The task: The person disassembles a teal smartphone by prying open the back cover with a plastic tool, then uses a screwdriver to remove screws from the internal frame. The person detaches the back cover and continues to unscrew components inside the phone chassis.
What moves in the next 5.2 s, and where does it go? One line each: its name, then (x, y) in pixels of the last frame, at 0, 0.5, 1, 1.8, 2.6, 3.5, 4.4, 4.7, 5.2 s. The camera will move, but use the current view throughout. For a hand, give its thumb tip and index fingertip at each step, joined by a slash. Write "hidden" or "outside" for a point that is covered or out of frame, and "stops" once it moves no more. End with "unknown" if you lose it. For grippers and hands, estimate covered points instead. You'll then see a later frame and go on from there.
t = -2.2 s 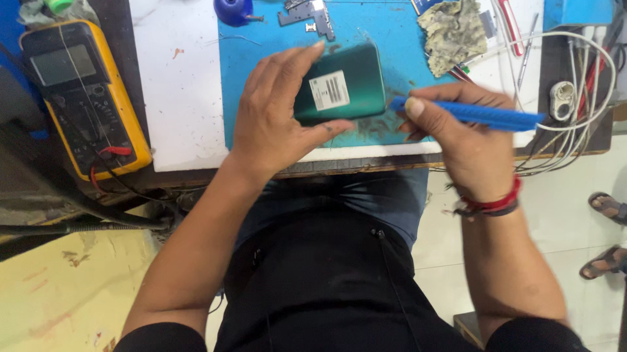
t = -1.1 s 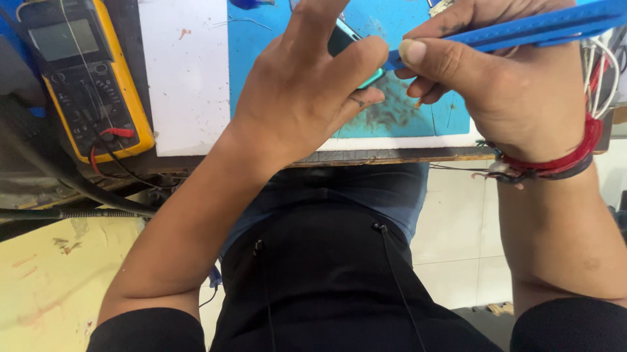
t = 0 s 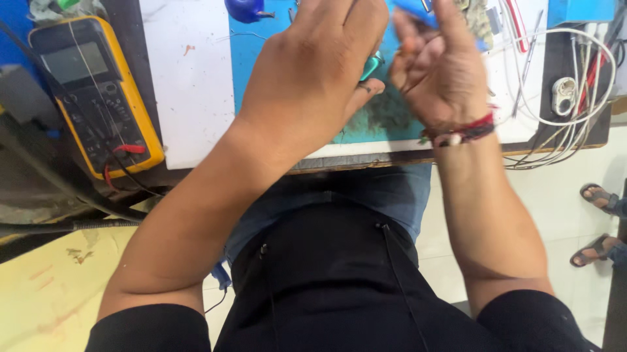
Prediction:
teal smartphone: (370, 66) (368, 37) hidden hidden (367, 57) (363, 49) (351, 141) (351, 144) (354, 147)
teal phone back cover with dark inside: (370, 66) hidden hidden hidden hidden (363, 51) (351, 141) (351, 144) (354, 147)
blue utility knife: (426, 14) (427, 1) stops
left hand: (378, 90)/(369, 35) (349, 46)/(353, 17) (350, 47)/(354, 24) (352, 50)/(356, 33) (351, 58)/(354, 37) (343, 54)/(355, 17) (314, 85)/(380, 110) (317, 87)/(380, 121) (326, 91)/(383, 123)
right hand: outside (368, 58)/(377, 40) (363, 58)/(374, 34) (366, 70)/(383, 63) (356, 82)/(375, 75) (353, 65)/(376, 62) (368, 102)/(388, 91) (359, 111)/(388, 98) (368, 115)/(396, 107)

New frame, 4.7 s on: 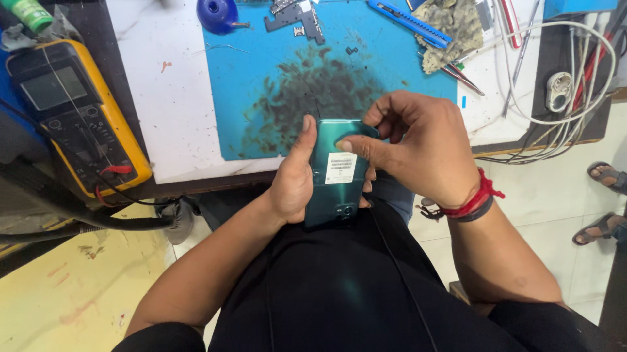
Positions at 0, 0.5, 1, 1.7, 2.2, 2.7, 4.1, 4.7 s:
teal smartphone: (338, 174) (341, 176) (339, 177) (335, 178) (333, 173) (337, 173) (297, 122) (297, 110)
teal phone back cover with dark inside: (338, 174) (342, 176) (342, 178) (340, 182) (340, 188) (339, 179) (297, 122) (297, 110)
blue utility knife: (411, 23) (411, 23) (411, 23) (411, 23) (411, 23) (411, 23) (469, 44) (391, 87)
left hand: (302, 116)/(368, 145) (312, 120)/(372, 145) (313, 120)/(372, 156) (314, 120)/(373, 144) (313, 121)/(372, 149) (311, 122)/(372, 146) (290, 130)/(300, 97) (335, 176)/(250, 75)
right hand: (344, 145)/(373, 129) (352, 147)/(380, 139) (341, 153)/(368, 130) (347, 160)/(345, 139) (347, 173)/(349, 159) (343, 154)/(346, 130) (463, 48)/(471, 35) (364, 88)/(361, 73)

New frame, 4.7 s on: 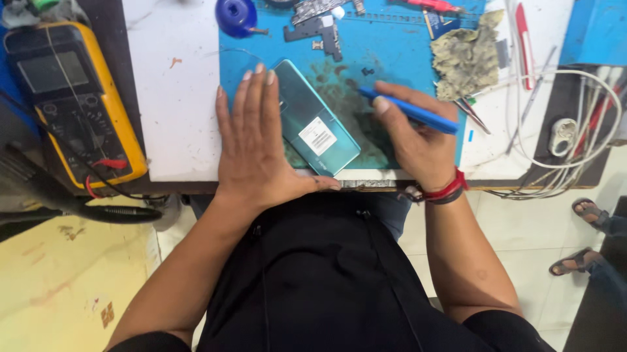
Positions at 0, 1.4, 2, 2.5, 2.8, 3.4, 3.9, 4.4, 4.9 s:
teal smartphone: (310, 119) (310, 119) (310, 119) (310, 119) (311, 122) (331, 189) (322, 211) (324, 218) (332, 224)
teal phone back cover with dark inside: (310, 119) (310, 119) (310, 119) (310, 119) (311, 122) (331, 191) (327, 215) (328, 223) (336, 225)
blue utility knife: (409, 110) (372, 137) (394, 163) (422, 108) stops
left hand: (340, 189)/(267, 78) (339, 190)/(270, 76) (339, 190)/(271, 77) (337, 188)/(270, 73) (298, 165)/(275, 85) (268, 89)/(341, 140) (332, 170)/(363, 206) (344, 208)/(370, 202) (354, 242)/(375, 198)
right hand: (380, 105)/(379, 89) (347, 121)/(347, 111) (367, 146)/(371, 142) (356, 145)/(377, 109) (322, 179)/(357, 117) (361, 215)/(379, 194) (364, 210)/(373, 172) (367, 208)/(387, 178) (364, 213)/(392, 189)

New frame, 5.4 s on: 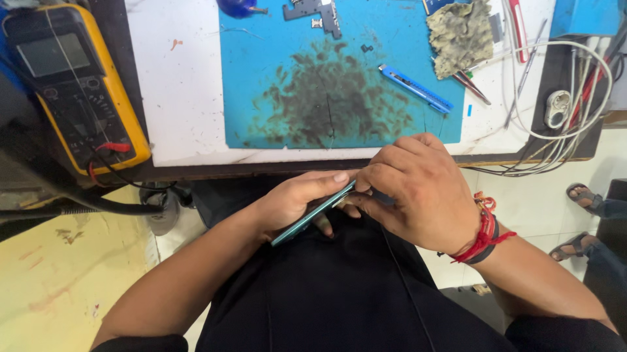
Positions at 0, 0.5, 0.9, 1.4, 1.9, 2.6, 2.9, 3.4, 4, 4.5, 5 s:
teal smartphone: (325, 205) (323, 203) (320, 206) (304, 212) (325, 210) (331, 210) (321, 222) (318, 238) (316, 233) (337, 207) (339, 207)
teal phone back cover with dark inside: (330, 208) (327, 207) (320, 211) (303, 221) (331, 213) (333, 217) (322, 229) (318, 246) (313, 244) (337, 232) (351, 234)
left hand: (342, 172)/(368, 186) (339, 169)/(362, 190) (335, 165)/(366, 186) (347, 151)/(369, 174) (336, 151)/(380, 178) (371, 163)/(385, 177) (382, 164)/(391, 178) (388, 169)/(394, 187) (392, 185)/(397, 203) (381, 184)/(391, 192) (381, 177)/(400, 187)
right hand: (358, 201)/(364, 185) (339, 213)/(353, 192) (338, 211)/(336, 204) (316, 229)/(316, 215) (344, 216)/(340, 205) (330, 238)/(344, 217) (322, 246)/(325, 227) (329, 254)/(322, 247) (309, 251)/(310, 238) (327, 271)/(311, 260) (342, 281)/(333, 271)

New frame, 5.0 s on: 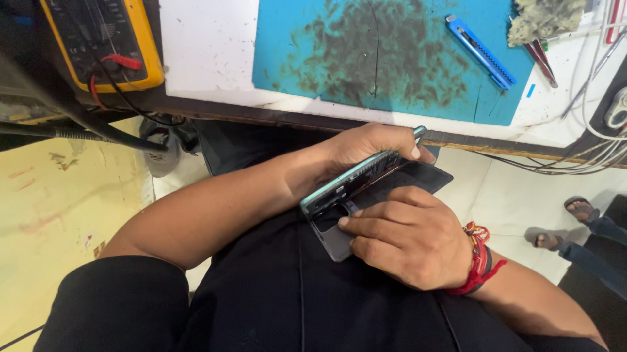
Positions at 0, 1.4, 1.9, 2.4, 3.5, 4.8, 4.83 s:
teal smartphone: (361, 174) (335, 155) (350, 135) (350, 107) (252, 54) (359, 59) (360, 57)
teal phone back cover with dark inside: (380, 203) (410, 176) (417, 136) (434, 107) (566, 128) hidden hidden
left hand: (417, 146)/(433, 161) (332, 92)/(410, 90) (372, 117)/(385, 106) (389, 115)/(397, 108) (274, 36)/outside (381, 101)/(376, 24) (380, 102)/(375, 27)
right hand: (364, 252)/(356, 239) (401, 228)/(410, 235) (413, 180)/(417, 186) (416, 114)/(405, 98) (555, 115)/(561, 98) unknown

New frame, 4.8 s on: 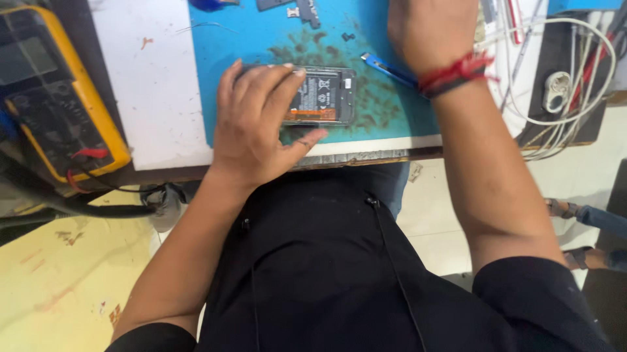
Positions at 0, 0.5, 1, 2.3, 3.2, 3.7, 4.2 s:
red precision screwdriver: hidden hidden (403, 63) (372, 57) (369, 54) (389, 55) (379, 59)
left hand: (324, 132)/(298, 73) (324, 131)/(293, 75) (322, 136)/(293, 75) (322, 136)/(290, 70) (334, 131)/(328, 99) (335, 129)/(325, 95) (327, 121)/(321, 111)

